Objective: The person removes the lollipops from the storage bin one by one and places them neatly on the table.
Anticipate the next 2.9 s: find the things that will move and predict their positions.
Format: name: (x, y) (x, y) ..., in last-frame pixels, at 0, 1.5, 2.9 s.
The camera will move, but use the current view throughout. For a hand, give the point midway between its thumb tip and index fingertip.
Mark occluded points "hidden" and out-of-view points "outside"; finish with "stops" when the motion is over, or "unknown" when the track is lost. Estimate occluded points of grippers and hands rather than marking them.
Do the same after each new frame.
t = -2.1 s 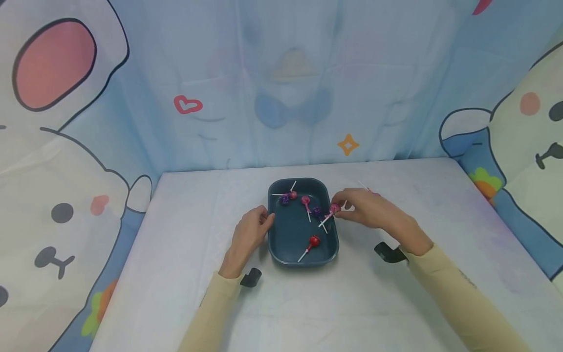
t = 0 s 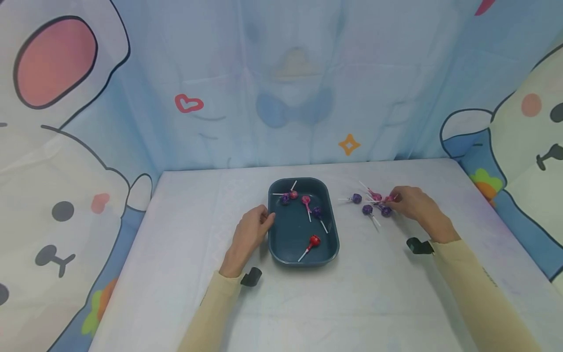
right hand: (400, 202) (381, 187) (333, 184)

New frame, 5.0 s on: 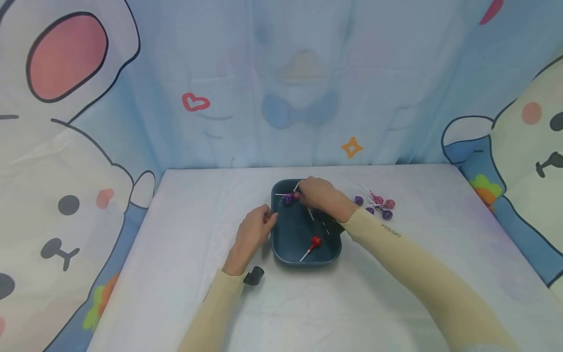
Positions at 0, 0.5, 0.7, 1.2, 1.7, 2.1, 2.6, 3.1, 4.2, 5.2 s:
pink lollipop: (303, 199) (303, 194) (311, 193) (331, 185) (349, 185) (348, 191) (346, 195) (346, 195) hidden (347, 195)
right hand: (319, 199) (320, 197) (328, 195) (346, 187) (362, 188) (363, 193) (362, 197) (362, 197) (337, 184) (310, 202)

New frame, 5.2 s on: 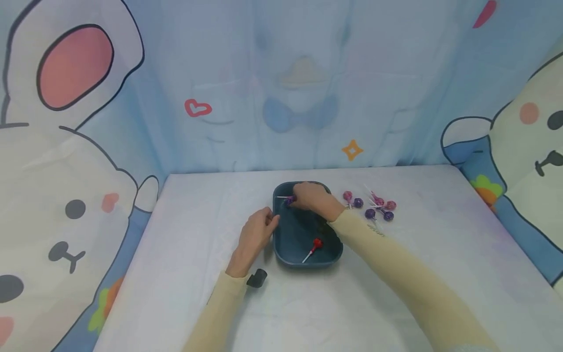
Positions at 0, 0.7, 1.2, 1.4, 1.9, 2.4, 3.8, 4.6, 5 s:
purple lollipop: (289, 202) (285, 203) (286, 203) (286, 201) (290, 201) (297, 200) (322, 202) (353, 203) (371, 202)
right hand: (311, 204) (302, 207) (302, 208) (302, 206) (304, 204) (311, 203) (336, 206) (367, 206) (385, 206)

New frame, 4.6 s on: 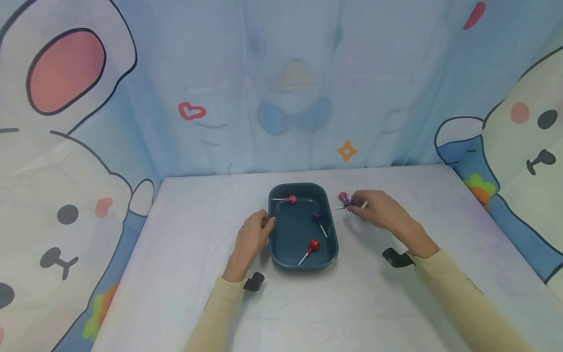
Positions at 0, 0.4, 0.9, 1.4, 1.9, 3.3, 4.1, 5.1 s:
purple lollipop: (348, 203) (366, 203) (387, 204) (398, 209) (397, 209) hidden (395, 211) (395, 211)
right hand: (362, 207) (380, 206) (400, 207) (411, 213) (409, 213) (383, 195) (342, 187) (312, 194)

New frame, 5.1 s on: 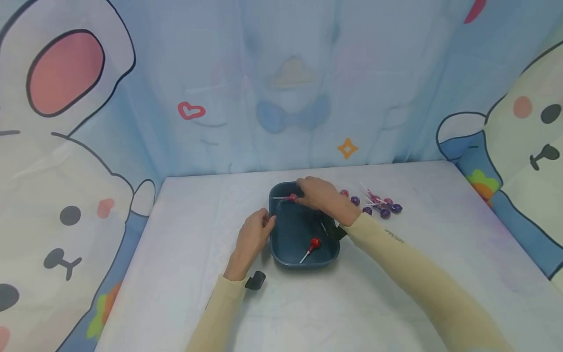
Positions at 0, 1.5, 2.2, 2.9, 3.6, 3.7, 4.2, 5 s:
pink lollipop: (293, 198) (288, 204) (292, 205) (311, 202) (341, 191) (347, 189) (369, 185) (379, 190)
right hand: (312, 192) (306, 202) (309, 205) (327, 203) (355, 195) (360, 193) (380, 187) (393, 191)

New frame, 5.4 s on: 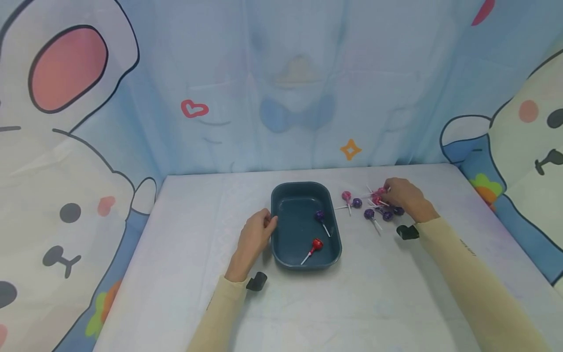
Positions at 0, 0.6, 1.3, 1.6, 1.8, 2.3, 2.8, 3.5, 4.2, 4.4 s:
red lollipop: (317, 245) (317, 245) (317, 245) (317, 245) (317, 245) (317, 245) (317, 245) (314, 246) (315, 227) (319, 221)
right hand: (397, 194) (388, 181) (362, 180) (350, 185) (343, 189) (327, 210) (326, 238) (330, 241) (330, 229) (334, 224)

